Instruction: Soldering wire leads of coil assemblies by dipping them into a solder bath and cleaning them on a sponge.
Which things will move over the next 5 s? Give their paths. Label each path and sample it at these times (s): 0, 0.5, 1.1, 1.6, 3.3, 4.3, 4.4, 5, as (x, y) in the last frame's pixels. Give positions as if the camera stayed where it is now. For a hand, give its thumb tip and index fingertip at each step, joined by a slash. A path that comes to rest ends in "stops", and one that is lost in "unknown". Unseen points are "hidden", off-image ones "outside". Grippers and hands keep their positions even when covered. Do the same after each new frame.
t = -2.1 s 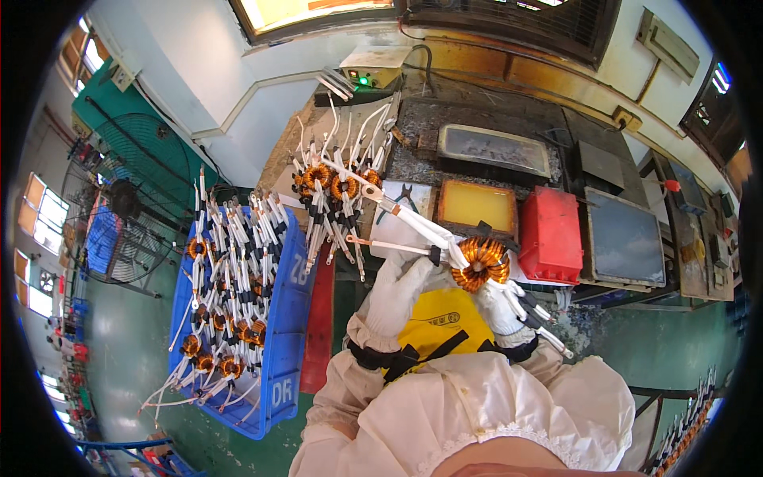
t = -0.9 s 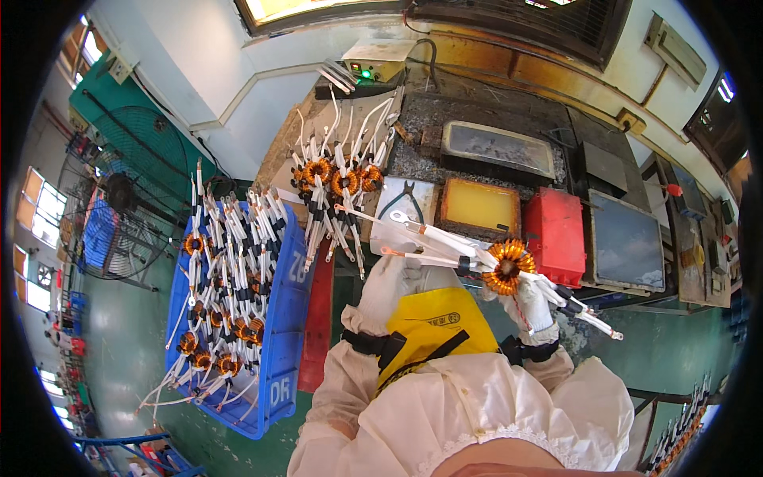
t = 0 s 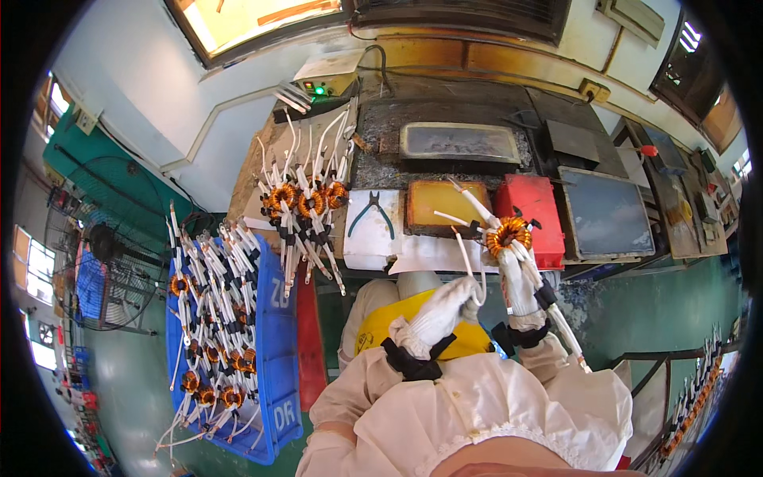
copper toroidal coil with white leads: (509, 237) (513, 229) (503, 230) (502, 229) (532, 203) (536, 165) stops
left hand: (464, 280)/(473, 295) (434, 246)/(442, 257) (425, 243)/(433, 252) (422, 244)/(430, 252) (444, 227)/(455, 229) (338, 344)/(302, 328) stops
right hand: (503, 248)/(502, 227) (507, 235)/(509, 225) (499, 230)/(491, 221) (492, 231)/(494, 228) (550, 196)/(538, 194) (552, 152)/(542, 157) stops

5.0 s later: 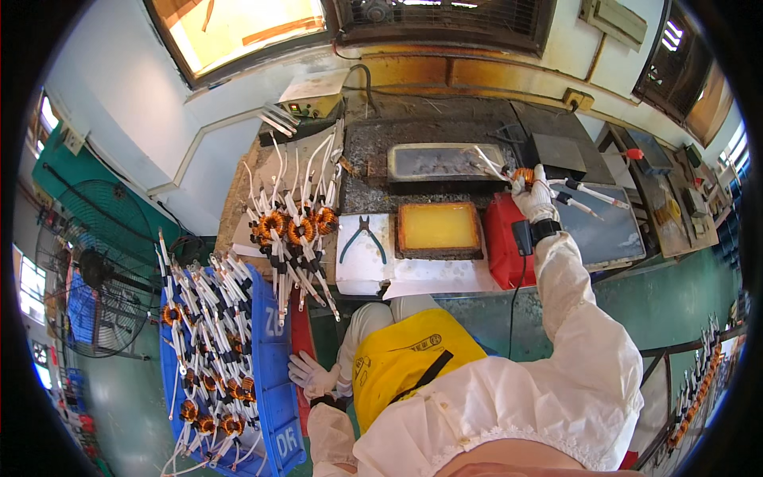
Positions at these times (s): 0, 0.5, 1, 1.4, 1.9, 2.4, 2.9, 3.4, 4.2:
copper toroidal coil with white leads: (523, 179) (522, 178) (520, 177) (518, 176) (515, 177) (511, 176) (509, 175) (504, 178) (503, 178)
right hand: (541, 164)/(528, 170) (537, 163)/(527, 170) (535, 161)/(525, 169) (532, 160)/(525, 167) (528, 162)/(525, 170) (525, 162)/(518, 170) (520, 159)/(516, 166) (514, 163)/(510, 170) (510, 162)/(509, 171)

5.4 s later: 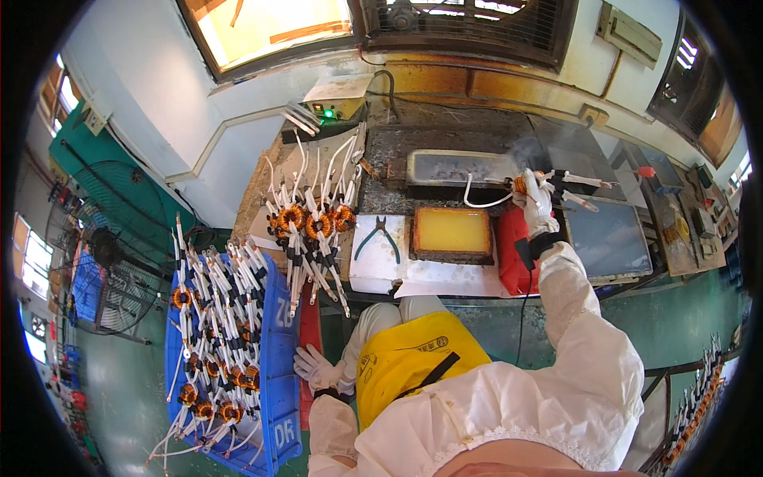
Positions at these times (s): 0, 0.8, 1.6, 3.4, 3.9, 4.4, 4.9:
copper toroidal coil with white leads: (520, 186) (538, 183) (551, 191) (505, 243) (511, 252) (517, 269) (527, 276)
right hand: (528, 171)/(526, 179) (550, 170)/(545, 178) (563, 177)/(558, 183) (542, 288)/(535, 294) (616, 276)/(601, 271) (632, 232)/(625, 230) (620, 217)/(619, 221)

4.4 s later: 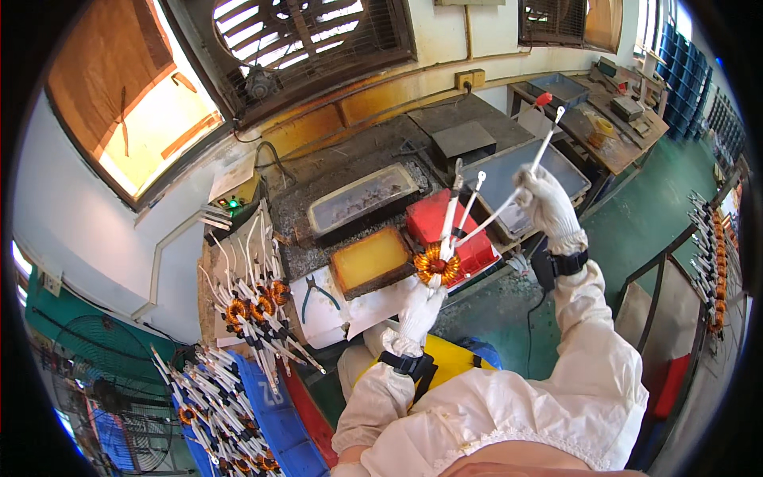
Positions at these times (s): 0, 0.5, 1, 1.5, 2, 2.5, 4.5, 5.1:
copper toroidal coil with white leads: (438, 266) (450, 268) (452, 264) (452, 266) (427, 253) (368, 257) (241, 303) (236, 314)
left hand: (440, 290)/(436, 288) (460, 296)/(463, 297) (462, 296)/(468, 295) (460, 300)/(471, 300) (438, 281)/(426, 270) (382, 282)/(379, 274) (252, 304)/(240, 309) (269, 318)/(252, 323)
right hand: (530, 172)/(523, 173) (514, 164)/(517, 167) (497, 219)/(490, 203) (466, 249)/(440, 250) (434, 246)/(439, 229) (393, 256)/(397, 222) (445, 229)/(441, 223) (444, 229)/(440, 222)

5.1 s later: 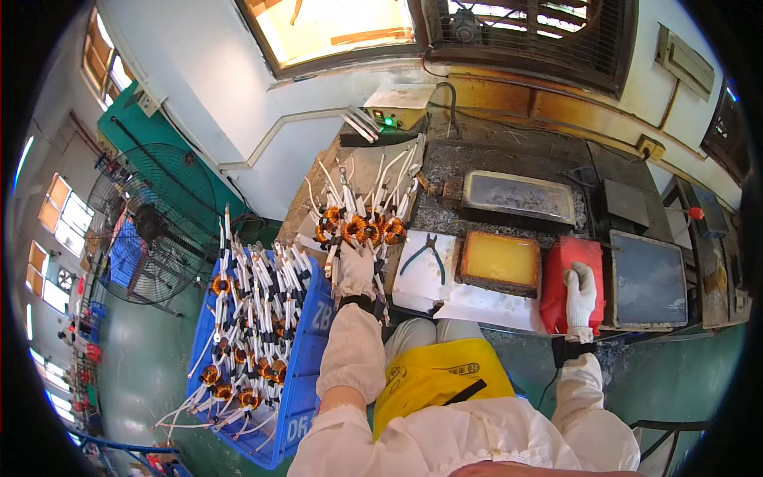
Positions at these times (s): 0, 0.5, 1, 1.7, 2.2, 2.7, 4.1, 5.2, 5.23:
copper toroidal coil with white leads: (330, 224) (329, 225) (317, 236) stops
left hand: (363, 249)/(343, 243) (361, 233)/(345, 216) (358, 243)/(331, 223) (355, 251)/(338, 228) (360, 256)/(336, 231) (313, 290)/(291, 268) (306, 303)/(301, 299) (311, 301)/(309, 303) (311, 301)/(309, 303)
right hand: (571, 273)/(571, 265) (572, 273)/(572, 264) (571, 273)/(571, 265) (570, 272)/(570, 263) (570, 273)/(570, 265) (565, 273)/(567, 265) (629, 208)/(629, 207) (531, 167)/(528, 170) (534, 167)/(530, 170)

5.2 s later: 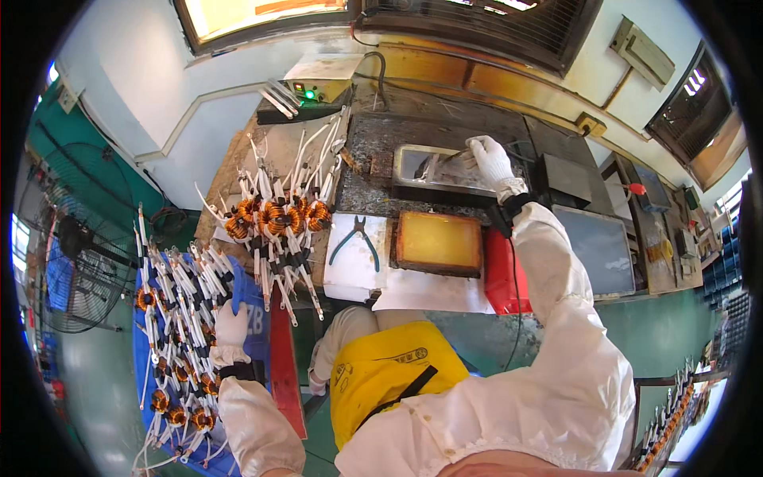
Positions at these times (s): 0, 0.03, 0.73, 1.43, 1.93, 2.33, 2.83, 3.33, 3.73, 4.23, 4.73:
metal solder skimming scraper: (444, 161) (444, 160) (490, 171) (517, 158) (499, 166) (506, 176) (530, 165) (516, 178) (512, 180) (510, 183) (544, 172)
right hand: (474, 142)/(469, 145) (476, 143)/(472, 145) (522, 156)/(518, 156) (526, 142)/(522, 147) (519, 148)/(518, 154) (525, 162)/(522, 169) (549, 173)/(545, 171) (541, 183)/(536, 179) (539, 187)/(532, 183) (544, 192)/(537, 188) (570, 185)/(566, 180)

